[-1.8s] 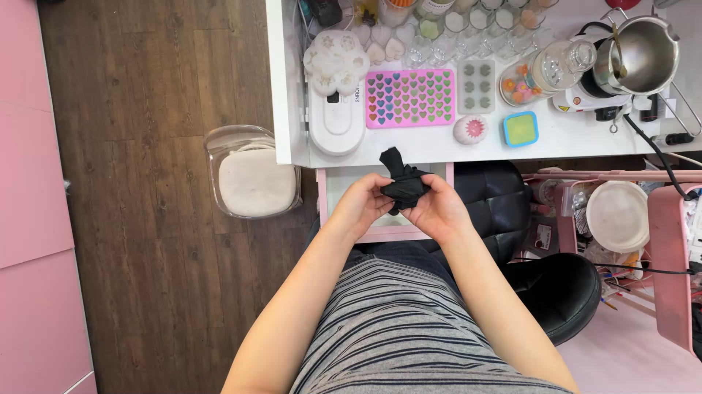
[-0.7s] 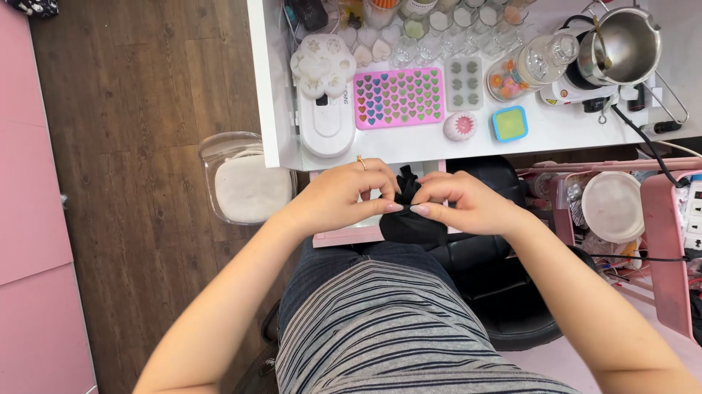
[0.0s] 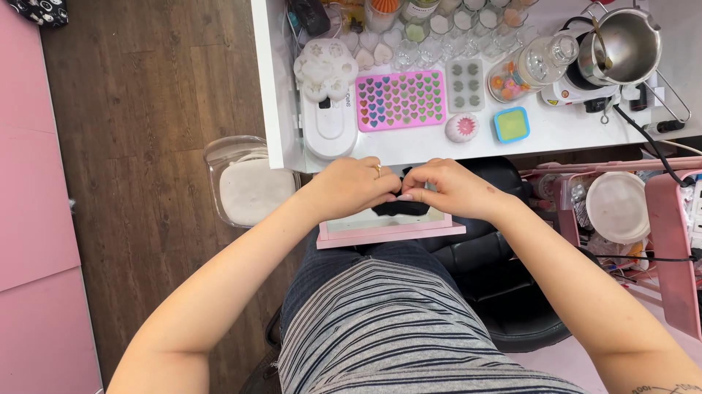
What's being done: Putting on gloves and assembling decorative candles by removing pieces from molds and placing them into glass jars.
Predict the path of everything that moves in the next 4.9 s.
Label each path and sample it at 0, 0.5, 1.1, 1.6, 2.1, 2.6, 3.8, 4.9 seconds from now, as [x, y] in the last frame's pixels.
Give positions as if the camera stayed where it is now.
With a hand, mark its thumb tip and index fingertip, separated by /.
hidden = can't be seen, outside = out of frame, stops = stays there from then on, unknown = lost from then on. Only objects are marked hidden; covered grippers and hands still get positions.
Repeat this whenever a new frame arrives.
black rubber glove: [401, 206] [405, 209] [401, 212] [404, 189] [408, 183] [413, 200] [413, 198] [413, 141]
left hand: [393, 201]/[385, 190] [392, 193]/[389, 186] [375, 199]/[377, 196] [369, 200]/[376, 197] [402, 182]/[394, 173] [435, 197]/[425, 139] [423, 169]/[417, 173] [398, 142]/[376, 152]
right hand: [407, 199]/[408, 194] [406, 188]/[411, 189] [422, 241]/[422, 234] [443, 193]/[433, 186] [396, 211]/[405, 127] [408, 123]/[395, 115] [420, 101]/[406, 98] [427, 139]/[426, 142]

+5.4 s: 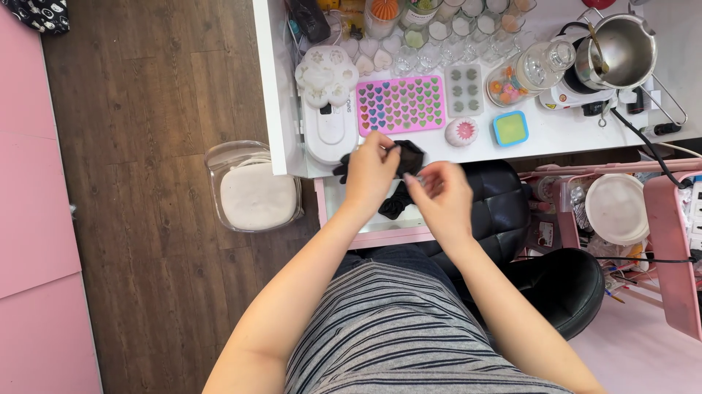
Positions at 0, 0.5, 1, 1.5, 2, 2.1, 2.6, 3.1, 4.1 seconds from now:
black rubber glove: [406, 159] [405, 152] [422, 160] [453, 189] [475, 197] [473, 194] [471, 189] [478, 176] [462, 177]
left hand: [397, 149]/[389, 147] [438, 182]/[433, 180] [466, 209]/[467, 204] [395, 140]/[378, 132] [387, 140]/[381, 150] [411, 159]/[405, 163] [414, 149]/[402, 155] [421, 151]/[410, 160] [419, 151]/[400, 163]
right hand: [410, 177]/[422, 173] [433, 161]/[424, 164] [392, 141]/[387, 135] [411, 166]/[413, 146] [494, 147]/[448, 112] [497, 139]/[455, 105] [482, 128]/[442, 97] [508, 127]/[464, 90] [489, 121]/[448, 85]

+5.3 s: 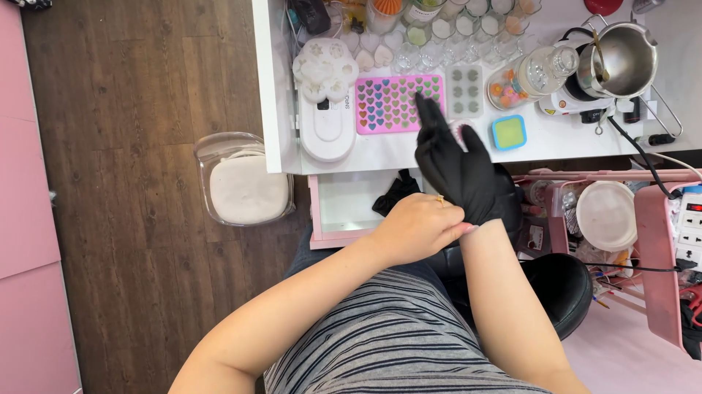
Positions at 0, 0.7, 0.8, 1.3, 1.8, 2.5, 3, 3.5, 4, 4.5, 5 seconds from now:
black rubber glove: [457, 173] [471, 182] [475, 172] [485, 188] [484, 221] [474, 207] [484, 218] [454, 188] [504, 173] [474, 182] [449, 202]
black rubber glove: [396, 193] [396, 193] [396, 193] [396, 193] [396, 193] [396, 193] [409, 183] [400, 191] [398, 138] [391, 179] [370, 178]
left hand: [468, 231]/[443, 231] [389, 136]/[387, 147] [426, 189]/[417, 193] [478, 257]/[456, 253] [460, 184]/[455, 178] [401, 193]/[399, 191] [400, 204]/[405, 200] [444, 221]/[439, 215] [397, 137]/[401, 138] [389, 153]/[390, 152] [359, 171]/[350, 167]
right hand: [479, 120]/[439, 94] [486, 122]/[451, 89] [506, 111]/[474, 72] [516, 142]/[488, 106] [462, 185]/[456, 160] [499, 159]/[458, 150] [507, 176]/[475, 166] [471, 142]/[467, 121] [480, 112]/[456, 115] [410, 146]/[406, 150] [418, 165]/[403, 161]

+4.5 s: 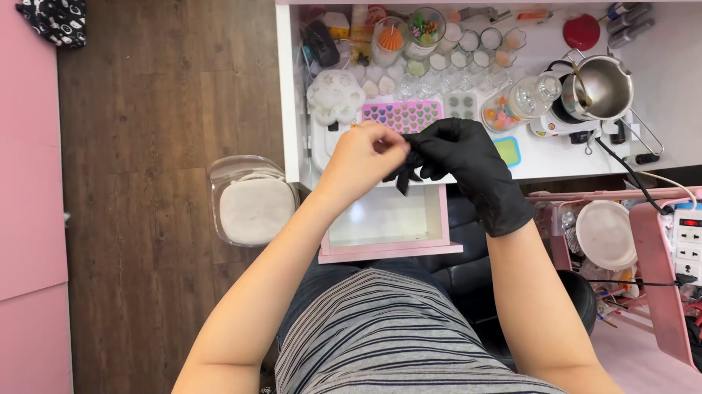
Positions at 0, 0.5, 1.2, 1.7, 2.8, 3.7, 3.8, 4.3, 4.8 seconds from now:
black rubber glove: [478, 170] [456, 194] [435, 203] [443, 194] [478, 205] [469, 219] [473, 209] [476, 183] [488, 167]
black rubber glove: [408, 162] [383, 173] [389, 189] [397, 171] [399, 196] [385, 217] [398, 207] [393, 172] [391, 154]
left hand: [403, 146]/[403, 147] [373, 171]/[365, 168] [371, 194]/[368, 184] [383, 165]/[390, 163] [395, 170]/[394, 174] [366, 207]/[372, 208] [372, 213]/[377, 214] [365, 195]/[374, 196] [383, 163]/[376, 157]
right hand: [421, 140]/[417, 145] [427, 161]/[413, 159] [396, 183]/[400, 173] [417, 166]/[415, 159] [429, 192]/[423, 185] [432, 244]/[417, 236] [432, 225]/[415, 221] [429, 197]/[413, 187] [426, 174]/[419, 154]

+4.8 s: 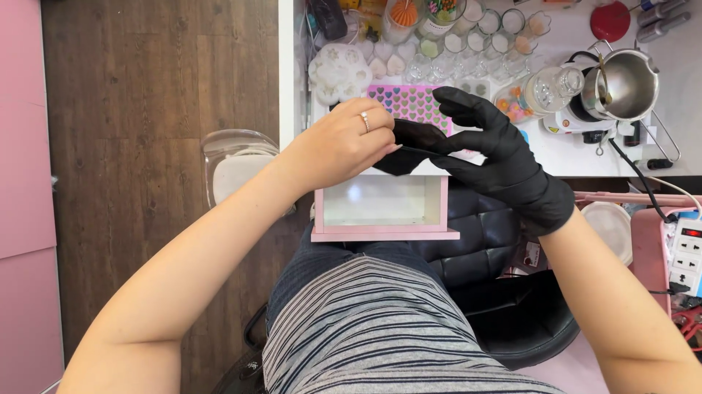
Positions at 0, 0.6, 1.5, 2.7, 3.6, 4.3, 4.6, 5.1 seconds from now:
black rubber glove: [509, 164] [451, 163] [461, 128] [452, 134] [501, 165] [472, 202] [464, 207] [448, 211]
black rubber glove: [410, 146] [410, 187] [407, 193] [401, 208] [411, 144] [394, 159] [398, 180] [374, 166]
left hand: [394, 151]/[387, 144] [409, 124]/[397, 79] [414, 134]/[451, 156] [425, 144]/[406, 182] [399, 146]/[397, 127] [403, 215]/[396, 207] [404, 222]/[390, 217] [383, 189]/[368, 198]
right hand: [439, 166]/[435, 144] [407, 121]/[404, 84] [417, 84]/[394, 50] [404, 78]/[382, 59] [442, 135]/[435, 117] [416, 175]/[417, 154] [410, 180]/[408, 159] [411, 187]/[403, 171]

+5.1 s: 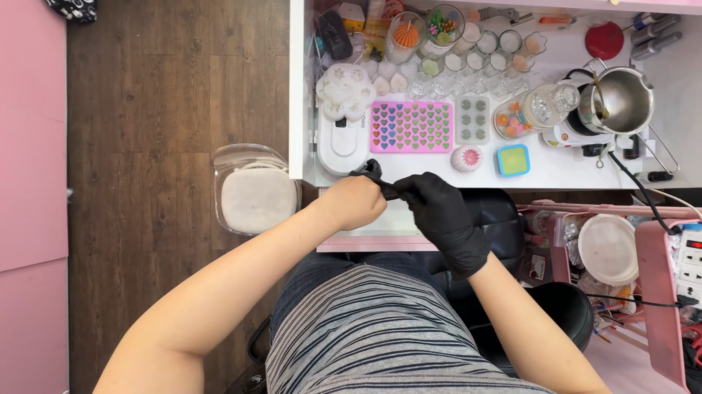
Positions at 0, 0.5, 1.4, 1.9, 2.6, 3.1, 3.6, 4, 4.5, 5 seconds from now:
black rubber glove: [445, 219] [424, 226] [412, 215] [406, 214] [460, 181] [465, 176] [473, 156] [472, 162] [394, 222] [477, 189]
black rubber glove: [373, 176] [362, 167] [352, 147] [330, 133] [362, 168] [354, 173] [356, 166] [356, 146] [360, 121] [380, 169]
left hand: [382, 198]/[368, 208] [384, 187]/[381, 134] [329, 125]/[335, 103] [309, 96]/[309, 58] [351, 104]/[412, 96] [374, 116]/[427, 125] [397, 155]/[426, 120] [405, 153]/[413, 120] [331, 67]/[364, 30] [379, 111]/[434, 95]
right hand: [409, 196]/[401, 181] [384, 198]/[380, 190] [367, 196]/[358, 184] [363, 198]/[352, 187] [443, 133]/[460, 113] [441, 128]/[434, 133] [446, 111]/[440, 115] [446, 112]/[448, 114] [344, 200]/[348, 191] [443, 141]/[437, 149]

